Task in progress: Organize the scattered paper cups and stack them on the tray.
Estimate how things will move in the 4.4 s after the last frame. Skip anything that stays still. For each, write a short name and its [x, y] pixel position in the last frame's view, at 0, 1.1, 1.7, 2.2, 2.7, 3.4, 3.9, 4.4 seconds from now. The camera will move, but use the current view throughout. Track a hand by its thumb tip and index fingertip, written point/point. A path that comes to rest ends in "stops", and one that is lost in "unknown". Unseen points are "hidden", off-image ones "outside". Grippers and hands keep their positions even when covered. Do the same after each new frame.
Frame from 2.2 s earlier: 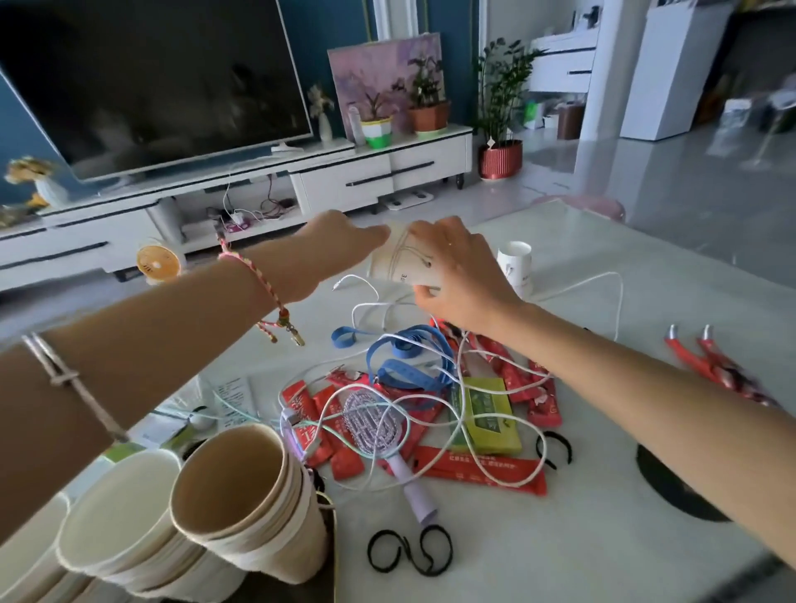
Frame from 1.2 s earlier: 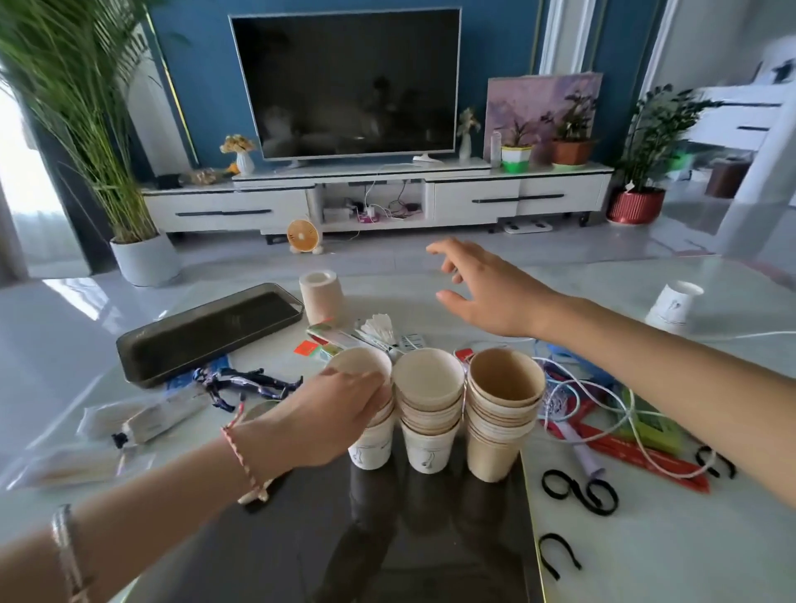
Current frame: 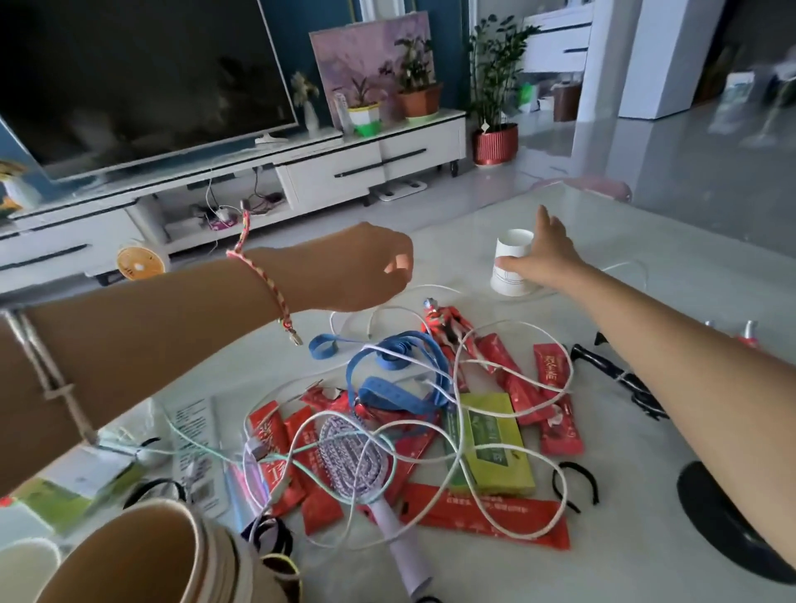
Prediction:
white paper cup with lettering: [512, 261] outside outside outside stops
stack of paper cups with brown top: [168, 559] [168, 559] outside outside stops
lilac hairbrush: [367, 485] [367, 485] [367, 485] [367, 485] [354, 484] [386, 572] outside outside
left hand: [407, 263]/[409, 269] outside outside outside outside outside outside outside
right hand: [494, 259]/[541, 205] [124, 416]/[155, 355] outside/[155, 488] [377, 524]/[391, 552] [412, 531]/[425, 489] [404, 455]/[389, 407] outside outside

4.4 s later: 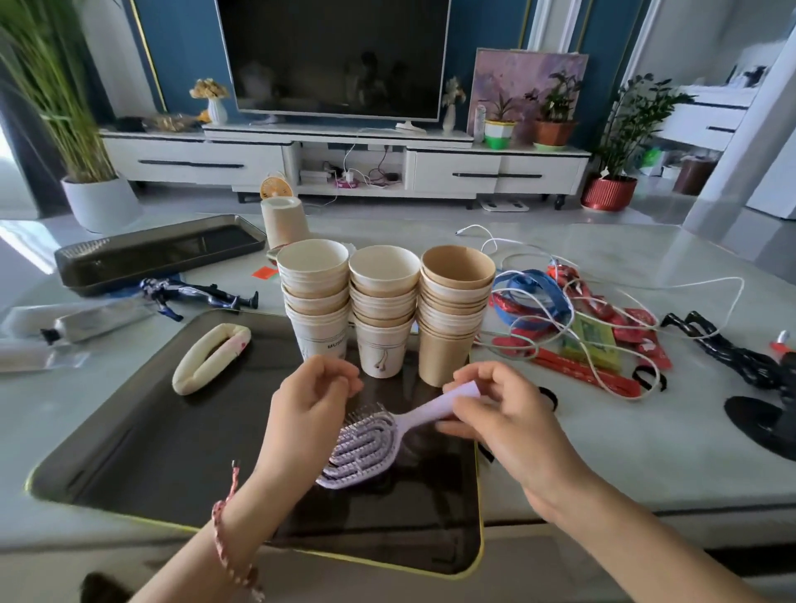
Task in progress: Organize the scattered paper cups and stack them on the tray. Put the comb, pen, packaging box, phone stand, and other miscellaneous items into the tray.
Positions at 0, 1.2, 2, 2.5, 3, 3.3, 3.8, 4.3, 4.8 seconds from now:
white paper cup with lettering: [313, 266] [313, 266] [313, 266] [313, 266] [307, 233] [305, 227] [290, 243] [267, 249] [268, 245]
stack of paper cups with brown top: [451, 313] [451, 313] [451, 313] [451, 313] [383, 222] [382, 216] [407, 242] [387, 260] [387, 260]
stack of white paper cups: [317, 302] [317, 302] [317, 302] [291, 265] [309, 270] [308, 260] [296, 275] [275, 280] [275, 281]
black tray with yellow rim: [255, 435] [303, 413] [289, 379] [301, 364] stops
lilac hairbrush: [383, 438] [204, 427] [268, 380] stops
left hand: [330, 382]/[355, 374] [165, 365]/[126, 394] [235, 353]/[173, 337] [346, 286]/[260, 249] [356, 304]/[294, 240] [350, 284]/[309, 221] [328, 292]/[300, 258] [308, 301]/[231, 261] [451, 369]/[439, 338]
right hand: [448, 400]/[446, 381] [285, 530]/[285, 523] [367, 384]/[367, 389] [396, 271]/[439, 241] [377, 212]/[405, 206] [368, 227]/[401, 214] [382, 243]/[436, 189] [402, 265]/[434, 220] [468, 329]/[466, 324]

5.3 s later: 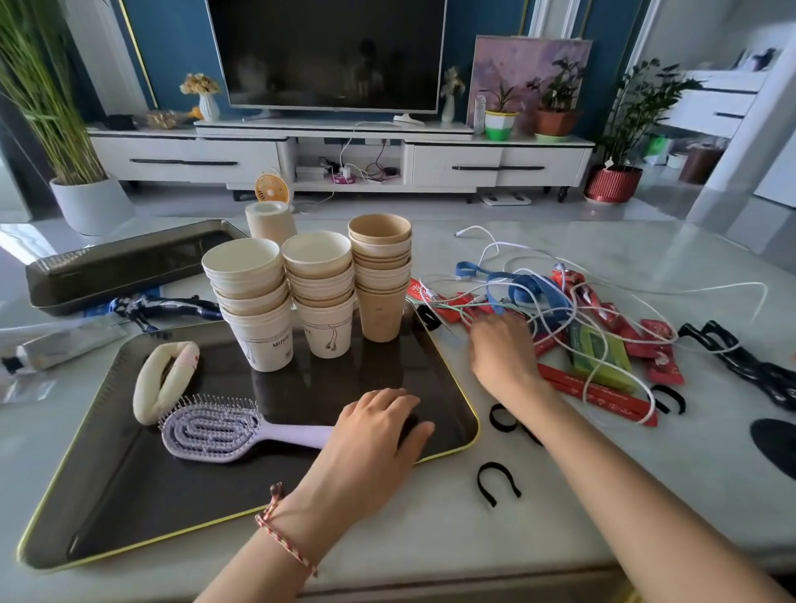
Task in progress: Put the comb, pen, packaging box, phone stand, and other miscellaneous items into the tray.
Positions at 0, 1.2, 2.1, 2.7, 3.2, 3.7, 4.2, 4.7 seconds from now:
thin pink pen: hidden hidden [481, 340] [439, 409] stops
thin purple pen: hidden hidden [462, 381] [462, 381] [461, 390] [440, 354] [392, 379] [401, 380]
long red sachet with white text: [597, 394] [597, 394] [597, 394] [597, 394] [597, 394] [597, 394] [597, 394] [562, 379]
left hand: [431, 410]/[426, 379] [433, 401]/[409, 367] [431, 417]/[409, 381] [419, 386]/[424, 375] [439, 392]/[431, 373] [427, 380]/[413, 351] [426, 385]/[425, 359] [426, 395]/[427, 367]
right hand: [484, 330]/[477, 330] [441, 339]/[441, 335] [501, 339]/[500, 343] [460, 354]/[457, 362] [459, 375]/[483, 387] [433, 378]/[444, 382] [523, 353]/[520, 350] [548, 379]/[542, 359]

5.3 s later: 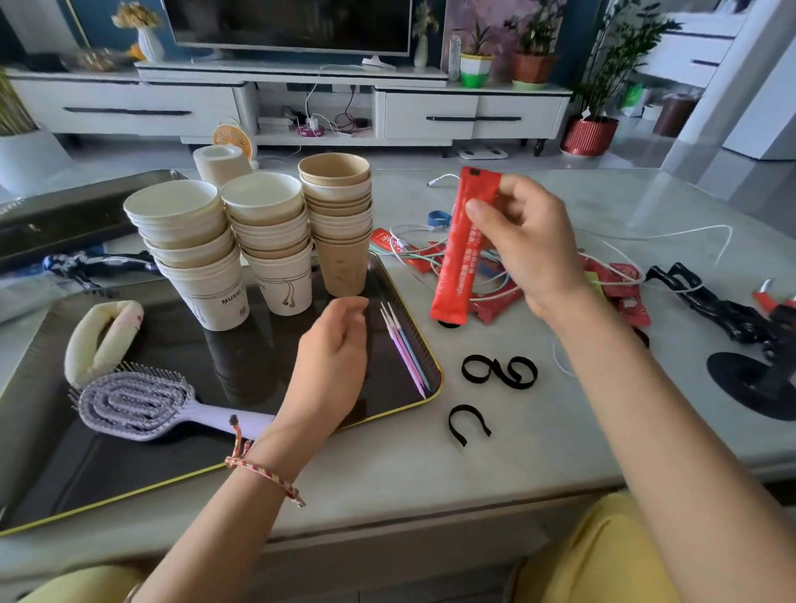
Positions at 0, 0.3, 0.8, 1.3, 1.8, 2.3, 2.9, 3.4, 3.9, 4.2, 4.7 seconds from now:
long red sachet with white text: [464, 246] [375, 343] [399, 350] stops
dark red sachet: [495, 303] [491, 306] [487, 309] [484, 330] [496, 338] [505, 294] [374, 340] [373, 344] [378, 344] [374, 349] [378, 357]
bright red sachet: [453, 278] [453, 278] [453, 278] [453, 278] [453, 278] [453, 278] [451, 277] [450, 276] [460, 279] [474, 255] [403, 343]
left hand: [359, 312]/[375, 296] [360, 330]/[373, 322] [371, 341]/[381, 330] [376, 346]/[380, 332] [382, 345]/[382, 331] [374, 338]/[380, 325] [355, 329]/[369, 323] [362, 345]/[376, 328] [362, 351]/[380, 335] [342, 351]/[374, 336] [355, 329]/[365, 318]
right hand: [472, 204]/[473, 196] [430, 268]/[429, 259] [508, 317]/[479, 287] [495, 341]/[469, 312] [472, 346]/[477, 329] [520, 285]/[521, 292] [433, 285]/[425, 293] [456, 282]/[477, 273] [476, 279]/[485, 266] [511, 244]/[497, 245] [426, 299]/[426, 308]

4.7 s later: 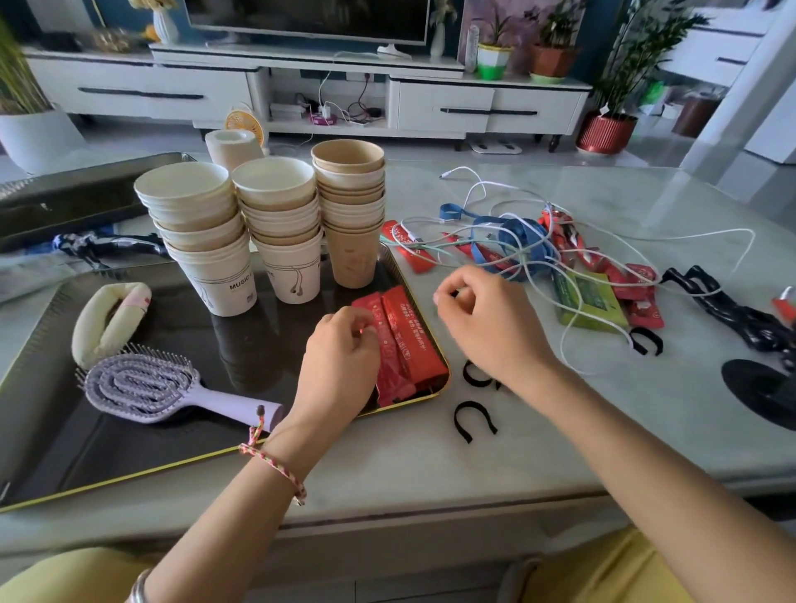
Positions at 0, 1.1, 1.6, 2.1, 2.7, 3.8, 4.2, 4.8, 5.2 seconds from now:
bright red sachet: [408, 246] [410, 262] [426, 236] [379, 332] [386, 335] stops
dark red sachet: [490, 257] [490, 257] [490, 257] [490, 257] [474, 246] [404, 292] [358, 341] [362, 373] [370, 379]
left hand: [363, 320]/[372, 309] [368, 332]/[381, 319] [357, 326]/[374, 321] [357, 304]/[369, 317] [368, 306]/[370, 306] [398, 282]/[415, 277] [352, 303]/[360, 313] [352, 309]/[359, 283] [360, 315]/[370, 295]
right hand: [436, 292]/[436, 301] [418, 276]/[432, 269] [464, 242]/[456, 238] [443, 282]/[430, 279] [514, 261]/[506, 259] [404, 255]/[402, 264] [404, 252]/[396, 263] [607, 297]/[623, 300] [562, 300]/[600, 298]

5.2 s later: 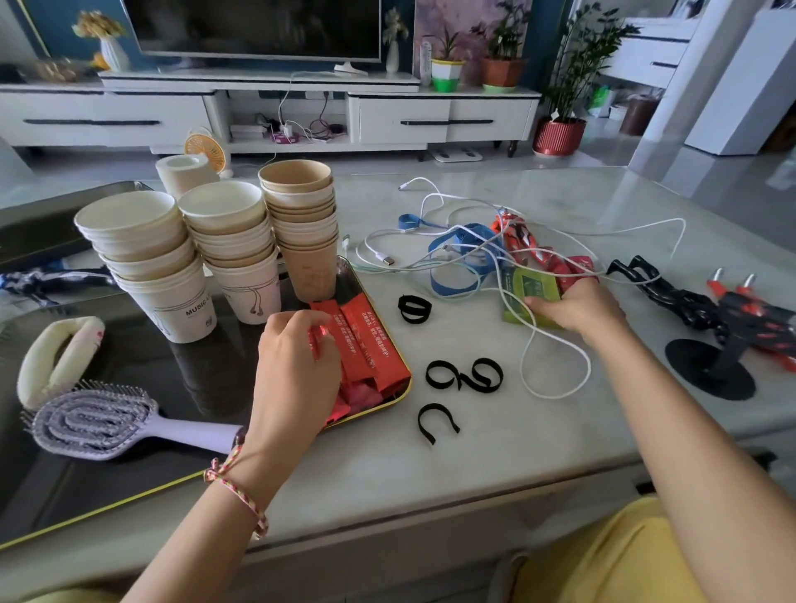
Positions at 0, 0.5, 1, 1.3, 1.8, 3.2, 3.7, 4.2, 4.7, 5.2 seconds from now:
green packaging box: [532, 296] [558, 276] [319, 328] [243, 374] [247, 375] [271, 371] stops
black phone stand: [724, 349] [724, 349] [724, 349] hidden hidden outside [795, 356] [531, 346] [430, 374] [420, 395]
left hand: [319, 330]/[329, 309] [322, 329]/[333, 307] [245, 389]/[261, 336] [186, 416]/[180, 347] [204, 368]/[202, 329] [416, 344]/[451, 331] [449, 366]/[486, 354] [448, 329]/[472, 333] [375, 312]/[415, 327] [444, 339]/[436, 356]
right hand: [518, 298]/[554, 293] [558, 265]/[577, 279] [336, 295]/[340, 280] [254, 358]/[271, 327] [253, 365]/[276, 347] [698, 298]/[683, 282] [725, 330]/[766, 305] [479, 323]/[506, 253] [404, 324]/[401, 354] [389, 314]/[410, 346]

